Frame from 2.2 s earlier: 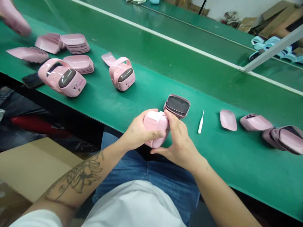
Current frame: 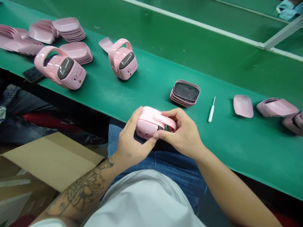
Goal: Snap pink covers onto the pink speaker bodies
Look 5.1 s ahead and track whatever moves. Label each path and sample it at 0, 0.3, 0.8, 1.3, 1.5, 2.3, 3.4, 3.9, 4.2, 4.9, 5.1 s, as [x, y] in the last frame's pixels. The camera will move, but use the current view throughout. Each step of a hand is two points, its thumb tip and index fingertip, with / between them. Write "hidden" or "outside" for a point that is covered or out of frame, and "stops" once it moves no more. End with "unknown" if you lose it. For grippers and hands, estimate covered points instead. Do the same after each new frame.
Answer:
pink speaker with handle: [152, 124] [155, 124] [157, 123] [161, 123] [162, 124] [164, 123] [165, 121] [162, 111] [170, 103] [174, 121] [173, 121]
left hand: [156, 136]/[141, 109] [158, 137]/[142, 110] [161, 137]/[146, 111] [164, 145]/[155, 103] [164, 139]/[158, 104] [161, 138]/[161, 105] [164, 136]/[159, 106] [149, 113]/[152, 98] [148, 109]/[152, 95] [176, 136]/[174, 111] [178, 136]/[175, 111]
right hand: [152, 135]/[161, 118] [153, 136]/[163, 120] [156, 137]/[165, 121] [158, 137]/[168, 123] [158, 139]/[169, 123] [159, 138]/[172, 126] [163, 133]/[175, 121] [166, 130]/[180, 100] [166, 123]/[176, 100] [174, 132]/[176, 109] [174, 133]/[174, 109]

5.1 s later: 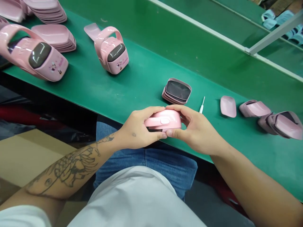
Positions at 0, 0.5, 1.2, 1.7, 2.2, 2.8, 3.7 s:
pink speaker with handle: [164, 121] [177, 122] [190, 119] [200, 121] [244, 29] [283, 71] [283, 71]
pink speaker with handle: [112, 51] [112, 51] [112, 51] [112, 51] [112, 51] [112, 51] [141, 117]
pink speaker cover: [118, 64] [118, 64] [118, 64] [118, 64] [118, 64] [126, 85] [142, 125]
left hand: [169, 135]/[166, 110] [164, 135]/[166, 108] [162, 134]/[163, 104] [174, 136]/[178, 112] [139, 73]/[138, 63] [138, 71]/[131, 50] [123, 109]/[140, 96]
right hand: [165, 132]/[166, 108] [168, 135]/[174, 104] [189, 133]/[193, 114] [182, 136]/[193, 120] [211, 56]/[219, 58] [194, 92]/[195, 92] [190, 129]/[179, 121]

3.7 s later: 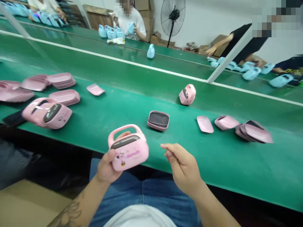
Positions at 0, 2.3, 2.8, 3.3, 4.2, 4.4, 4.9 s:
pink speaker with handle: [129, 149] hidden hidden [128, 174] [140, 184] [138, 166] [127, 145]
small white screwdriver: hidden [186, 172] [187, 174] [185, 172] [185, 177] [176, 180] [131, 194]
pink speaker cover: [131, 156] hidden hidden [133, 189] [141, 199] [142, 176] [138, 146]
right hand: [168, 152]/[159, 146] [135, 191]/[153, 165] [158, 171]/[153, 165] [158, 175]/[154, 171] [166, 181]/[160, 178] [174, 163]/[167, 161] [129, 168]/[124, 176]

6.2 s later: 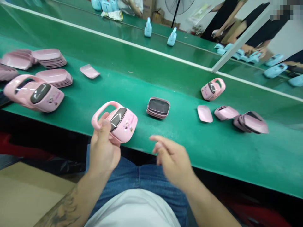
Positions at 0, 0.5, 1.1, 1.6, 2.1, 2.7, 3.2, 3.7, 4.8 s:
pink speaker with handle: [116, 123] [133, 134] [136, 129] [139, 127] [135, 136] [131, 136] [137, 141] [134, 165] [134, 189]
small white screwdriver: hidden hidden [188, 128] [188, 128] [196, 119] [194, 114] [193, 117] stops
pink speaker cover: [125, 127] [138, 142] [143, 136] [145, 135] [137, 141] [132, 142] [138, 144] [141, 164] [142, 188]
left hand: [107, 118]/[109, 113] [124, 127]/[129, 121] [134, 127]/[134, 122] [138, 124]/[138, 121] [127, 122]/[132, 123] [122, 129]/[127, 122] [125, 136]/[136, 141] [129, 143]/[136, 156] [141, 188]/[147, 173]
right hand: [157, 142]/[150, 138] [179, 121]/[180, 113] [133, 146]/[149, 118] [138, 147]/[151, 122] [196, 123]/[195, 115] [192, 114]/[194, 111] [183, 121]/[182, 114] [140, 193]/[131, 142] [139, 213]/[142, 171]

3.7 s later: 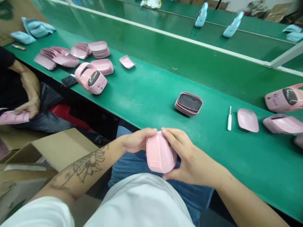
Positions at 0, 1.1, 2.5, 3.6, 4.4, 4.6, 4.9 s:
pink speaker with handle: [160, 152] [154, 174] [154, 166] [147, 170] [153, 167] [154, 158] [155, 137]
pink speaker cover: [167, 153] [162, 173] [160, 167] [150, 179] [159, 176] [192, 150] [199, 137]
black mesh sheet: hidden hidden hidden [151, 167] [154, 173] [160, 160] [164, 137]
left hand: [158, 132]/[160, 145] [162, 175]/[167, 164] [158, 158]/[158, 150] [148, 172]/[159, 155] [156, 177]/[159, 143] [153, 162]/[159, 138] [158, 136]/[158, 121]
right hand: [162, 179]/[161, 130] [156, 195]/[164, 160] [156, 184]/[163, 151] [155, 192]/[158, 161] [161, 197]/[166, 154] [182, 161]/[196, 133] [194, 144]/[202, 124]

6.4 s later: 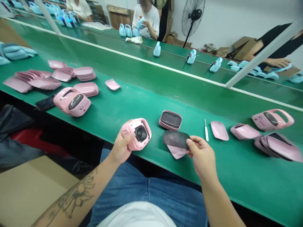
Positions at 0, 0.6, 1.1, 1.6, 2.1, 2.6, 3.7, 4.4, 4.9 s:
pink speaker with handle: [136, 134] [130, 131] [130, 131] [130, 131] [130, 131] [130, 131] [130, 131] [130, 131] [134, 130]
pink speaker cover: [177, 149] [177, 149] [164, 149] [166, 150] [165, 148] [165, 147] [165, 148] [175, 158] [176, 141]
black mesh sheet: [176, 139] [172, 144] [176, 143] [166, 147] [165, 148] [164, 146] [164, 147] [175, 156] [176, 139]
left hand: [136, 131]/[135, 122] [123, 138]/[114, 128] [159, 159]/[164, 156] [160, 157]/[159, 141] [159, 157]/[159, 149] [158, 153]/[161, 147] [159, 153]/[161, 143] [159, 170]/[152, 145] [135, 147]/[128, 118]
right hand: [185, 137]/[187, 139] [185, 145]/[186, 138] [189, 140]/[186, 132] [175, 144]/[174, 135] [171, 143]/[174, 136] [172, 142]/[171, 138] [172, 147]/[172, 139] [189, 149]/[164, 145] [195, 138]/[167, 131]

